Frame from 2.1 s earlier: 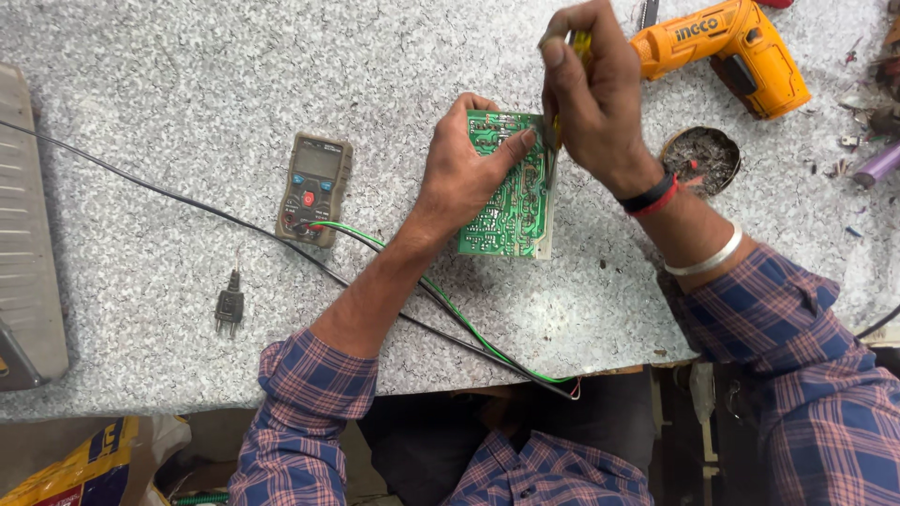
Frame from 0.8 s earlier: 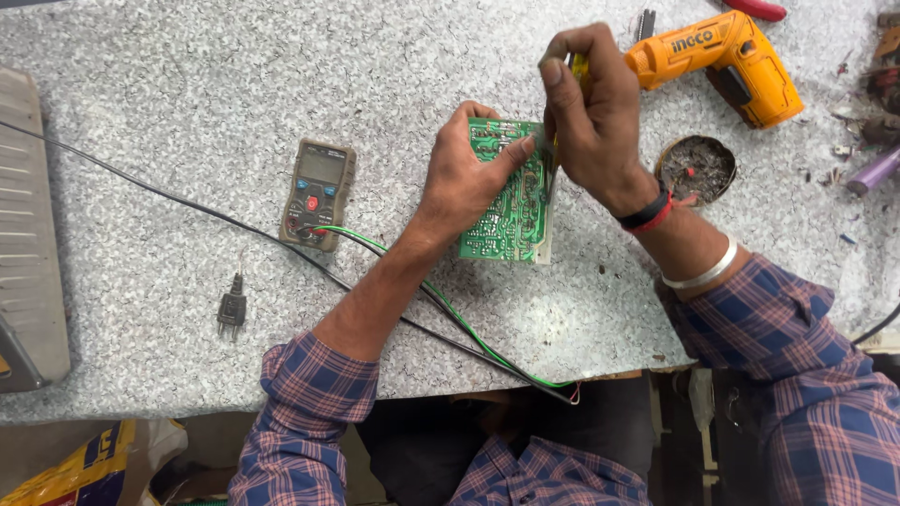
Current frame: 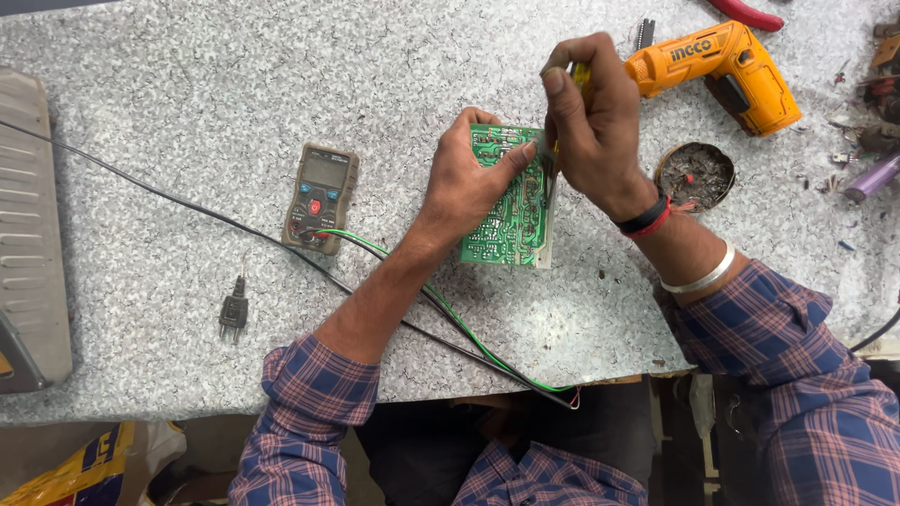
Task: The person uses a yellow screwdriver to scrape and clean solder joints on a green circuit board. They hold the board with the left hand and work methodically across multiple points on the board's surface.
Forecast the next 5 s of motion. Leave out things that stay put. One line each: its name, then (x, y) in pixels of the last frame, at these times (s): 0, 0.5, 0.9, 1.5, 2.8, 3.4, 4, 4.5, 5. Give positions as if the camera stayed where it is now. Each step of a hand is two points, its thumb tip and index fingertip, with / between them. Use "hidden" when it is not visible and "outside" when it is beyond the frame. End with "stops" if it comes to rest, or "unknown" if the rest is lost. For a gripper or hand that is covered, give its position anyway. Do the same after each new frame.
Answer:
green circuit board: (509, 195) (509, 195) (492, 175) (484, 163) (499, 197) (496, 198) (494, 192) (493, 173) (511, 207)
yellow screwdriver: (564, 126) (578, 123) (567, 129) (564, 148) (599, 127) (596, 107) (561, 95) (574, 79) (581, 88)
left hand: (534, 150)/(503, 134) (534, 145)/(503, 128) (507, 123)/(476, 108) (491, 112)/(462, 101) (531, 153)/(503, 134) (524, 153)/(498, 136) (509, 128)/(490, 135) (461, 81)/(467, 124) (497, 107)/(514, 158)
right hand: (552, 76)/(555, 74) (570, 54)/(570, 61) (513, 119)/(536, 99) (513, 149)/(529, 127) (581, 57)/(571, 87) (606, 28)/(594, 63) (575, 85)/(572, 28) (582, 55)/(598, 4) (580, 53)/(600, 10)

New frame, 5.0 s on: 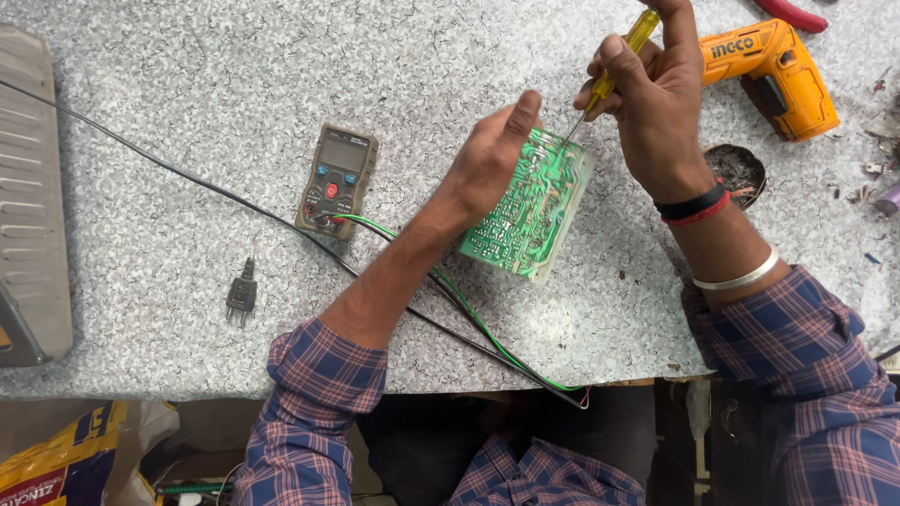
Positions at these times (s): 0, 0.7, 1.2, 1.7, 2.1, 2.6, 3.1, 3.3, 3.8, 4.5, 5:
green circuit board: (527, 201) (530, 210) (530, 208) (531, 209) (532, 209) (530, 209) (512, 163) (514, 160) (565, 133) (582, 159) (548, 126)
yellow screwdriver: (607, 82) (607, 80) (612, 76) (611, 77) (610, 77) (611, 76) (637, 55) (648, 53) (645, 52) (674, 55) (636, 112)
left hand: (521, 97)/(533, 150) (529, 142)/(540, 154) (542, 149)/(540, 149) (541, 152)/(540, 149) (543, 152)/(541, 150) (544, 155)/(541, 148) (496, 92)/(499, 110) (469, 75)/(491, 107) (511, 125)/(512, 111) (544, 129)/(508, 94) (508, 114)/(498, 109)
right hand: (610, 45)/(633, 0) (613, 52)/outside (617, 44)/(642, 11) (624, 38)/(635, 21) (617, 39)/(630, 10) (613, 42)/(634, 11) (629, 33)/(589, 76) (637, 31)/(599, 70) (625, 42)/(609, 37) (662, 43)/(631, 49) (602, 103)/(583, 96)

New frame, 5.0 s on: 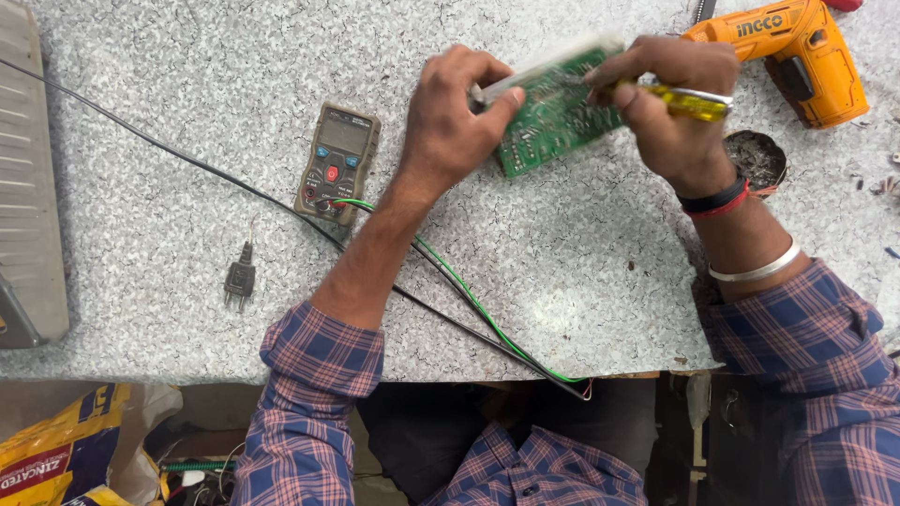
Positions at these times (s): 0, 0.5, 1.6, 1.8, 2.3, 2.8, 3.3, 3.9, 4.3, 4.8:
green circuit board: (557, 108) (550, 116) (553, 118) (555, 118) (552, 118) (550, 120) (552, 131) (555, 136) (554, 140) (549, 146)
yellow screwdriver: (651, 94) (624, 110) (621, 104) (615, 111) (613, 109) (609, 107) (605, 121) (604, 133) (620, 124) (668, 103)
left hand: (515, 95)/(505, 89) (501, 98)/(533, 73) (517, 134)/(538, 76) (516, 134)/(538, 78) (518, 132)/(541, 76) (517, 131)/(538, 78) (532, 159)/(535, 99) (538, 101)/(533, 103) (539, 102)/(534, 107) (536, 107)/(532, 112)
right hand: (616, 84)/(595, 77) (610, 110)/(574, 113) (600, 104)/(572, 113) (595, 110)/(573, 119) (597, 106)/(570, 117) (594, 106)/(569, 119) (592, 123)/(567, 132) (578, 143)/(558, 149) (596, 131)/(573, 138) (639, 114)/(607, 131)

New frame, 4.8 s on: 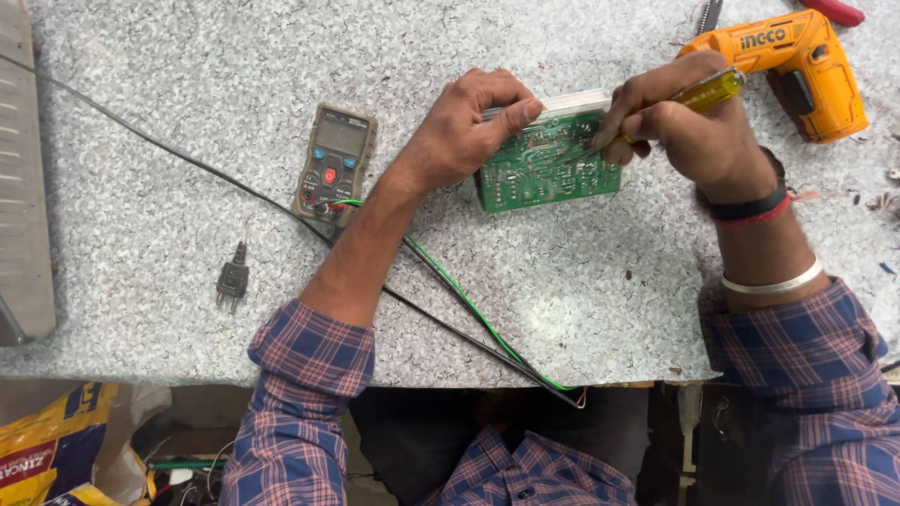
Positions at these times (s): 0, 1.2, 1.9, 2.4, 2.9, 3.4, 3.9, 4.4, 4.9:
green circuit board: (548, 152) (527, 152) (520, 168) (533, 167) (550, 153) (558, 177) (576, 151) (581, 162) (571, 182)
yellow screwdriver: (669, 112) (633, 116) (616, 84) (610, 116) (639, 91) (622, 93) (653, 88) (632, 118) (614, 131)
left hand: (537, 112)/(532, 116) (532, 118)/(503, 119) (518, 121)/(500, 134) (499, 58)/(500, 92) (519, 71)/(526, 91) (551, 161)/(546, 71) (551, 144)/(530, 81) (543, 92)/(523, 131) (552, 109)/(530, 128)
right hand: (640, 123)/(607, 138) (583, 144)/(586, 128) (565, 92)/(558, 81) (560, 157)/(565, 122) (582, 127)/(585, 96) (568, 126)/(572, 73) (614, 89)/(604, 89) (598, 117)/(569, 133) (572, 140)/(553, 153)

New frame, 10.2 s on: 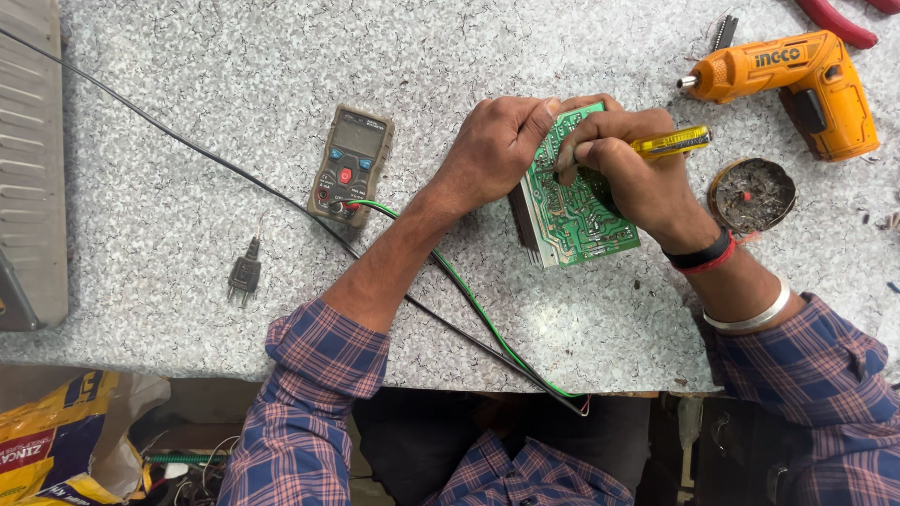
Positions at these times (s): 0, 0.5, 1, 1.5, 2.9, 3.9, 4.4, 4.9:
right hand: (589, 149)/(573, 170) (591, 153)/(574, 176) (595, 159)/(571, 179) (593, 156)/(573, 178) (595, 168)/(573, 183) (594, 169)/(574, 178) (587, 156)/(566, 166) (591, 159)/(569, 174)

